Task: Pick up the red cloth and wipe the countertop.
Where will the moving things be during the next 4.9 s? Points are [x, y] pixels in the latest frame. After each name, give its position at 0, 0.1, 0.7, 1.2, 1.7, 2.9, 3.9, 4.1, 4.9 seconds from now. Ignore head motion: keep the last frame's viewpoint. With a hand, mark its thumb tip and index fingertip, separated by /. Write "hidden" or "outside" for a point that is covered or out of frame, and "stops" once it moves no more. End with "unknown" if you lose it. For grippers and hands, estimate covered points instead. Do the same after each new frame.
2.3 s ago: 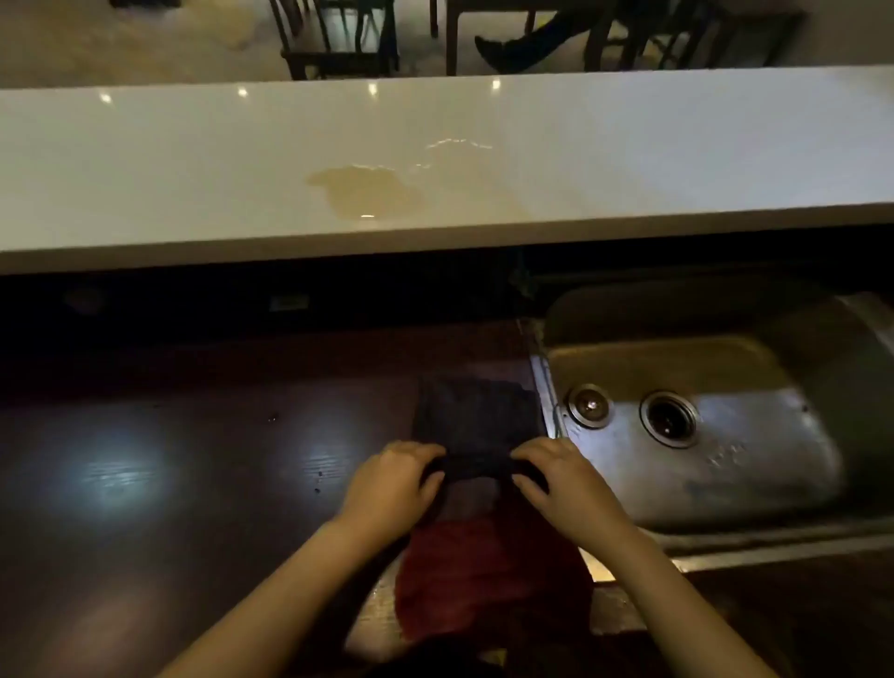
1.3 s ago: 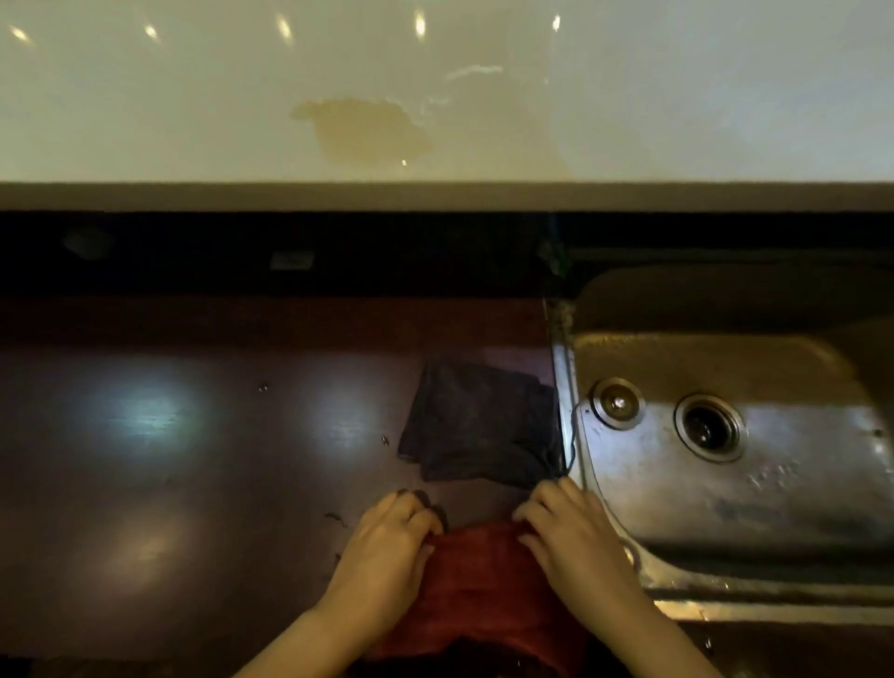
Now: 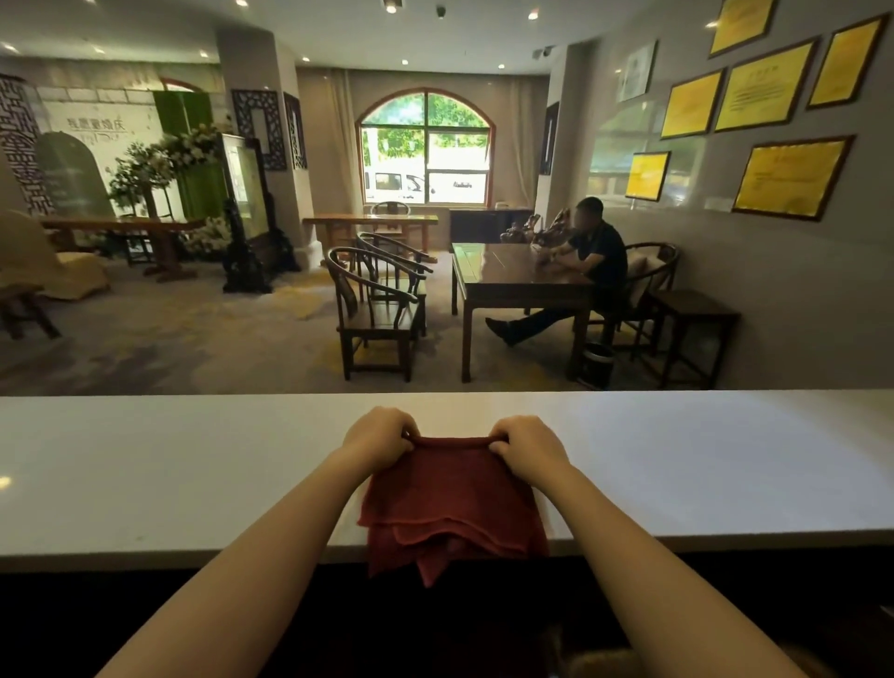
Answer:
red cloth: [453, 499] [453, 501] [448, 481] [444, 481] [381, 483] [457, 480] [375, 491] [374, 492] [443, 648]
left hand: [408, 442]/[418, 435] [409, 445]/[418, 439] [444, 482]/[438, 451] [341, 460]/[337, 424] [262, 465]/[267, 441] [272, 474]/[269, 440] [275, 472]/[267, 441] [307, 466]/[308, 430] [410, 637]/[421, 606]
right hand: [489, 439]/[489, 438] [488, 441]/[490, 440] [453, 484]/[456, 451] [419, 493]/[405, 461] [336, 495]/[332, 459] [412, 477]/[422, 444] [336, 501]/[340, 464] [376, 501]/[404, 452] [475, 643]/[470, 612]

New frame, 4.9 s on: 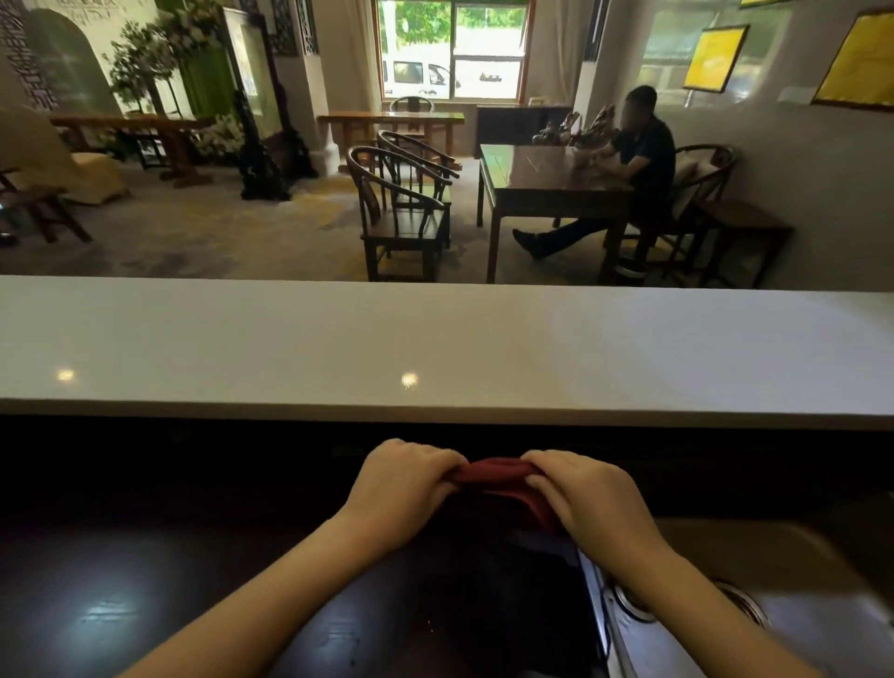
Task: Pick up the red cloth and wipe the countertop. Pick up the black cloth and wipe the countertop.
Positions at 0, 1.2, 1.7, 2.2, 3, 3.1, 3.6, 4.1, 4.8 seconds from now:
red cloth: [496, 482] outside outside outside hidden hidden hidden hidden hidden
black cloth: [510, 594] [510, 594] [510, 594] [516, 592] [479, 334] [472, 321] [464, 368] [455, 359] [409, 306]
left hand: [467, 473]/[475, 451] [514, 655]/[512, 614] [507, 595]/[505, 546] [495, 606]/[494, 585] [465, 287]/[469, 282] [462, 278]/[464, 272] [450, 363]/[456, 342] [333, 340]/[331, 312] [284, 346]/[280, 323]
right hand: [524, 480]/[520, 457] [549, 637]/[546, 602] [530, 597]/[532, 556] [540, 593]/[536, 578] [503, 294]/[492, 289] [495, 287]/[487, 283] [481, 362]/[474, 339] [423, 370]/[401, 346] [369, 307]/[364, 289]

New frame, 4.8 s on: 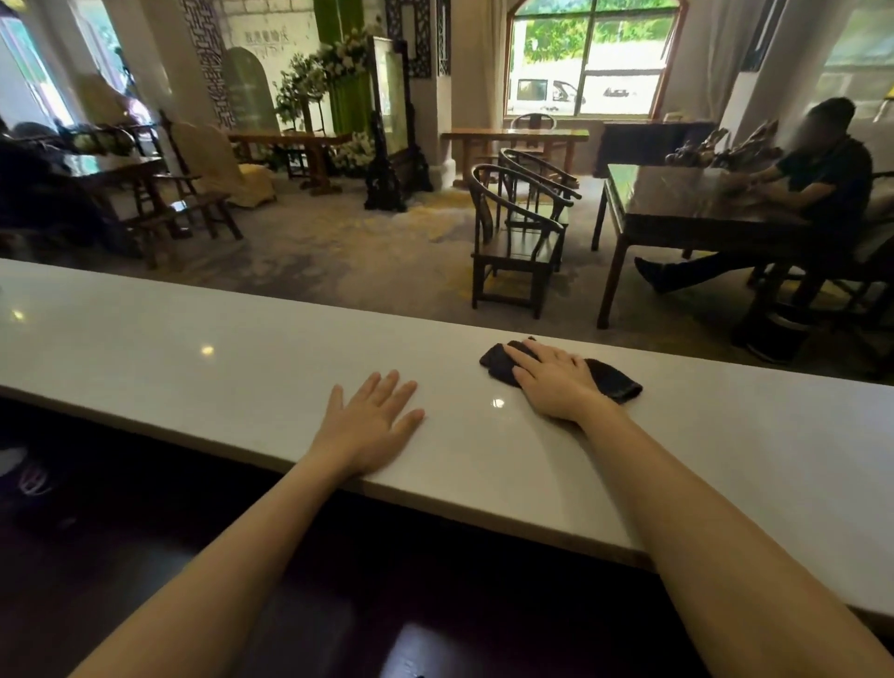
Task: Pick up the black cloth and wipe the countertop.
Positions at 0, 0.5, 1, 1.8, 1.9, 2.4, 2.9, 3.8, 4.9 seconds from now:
black cloth: [562, 373] [550, 499] [490, 353] [616, 506] [676, 524] [719, 453] [697, 390] [791, 492] [716, 501]
left hand: [417, 408]/[413, 376] [408, 401]/[411, 374] [412, 404]/[412, 374] [421, 411]/[414, 376] [421, 412]/[413, 375] [429, 411]/[412, 376] [588, 459]/[565, 409] [588, 462]/[559, 408] [662, 502]/[669, 443]
right hand: [513, 368]/[506, 343] [502, 497]/[477, 453] [448, 346]/[441, 325] [559, 495]/[541, 449] [615, 504]/[596, 456] [659, 419]/[658, 389] [645, 370]/[641, 347] [723, 464]/[703, 424] [703, 541]/[708, 479]

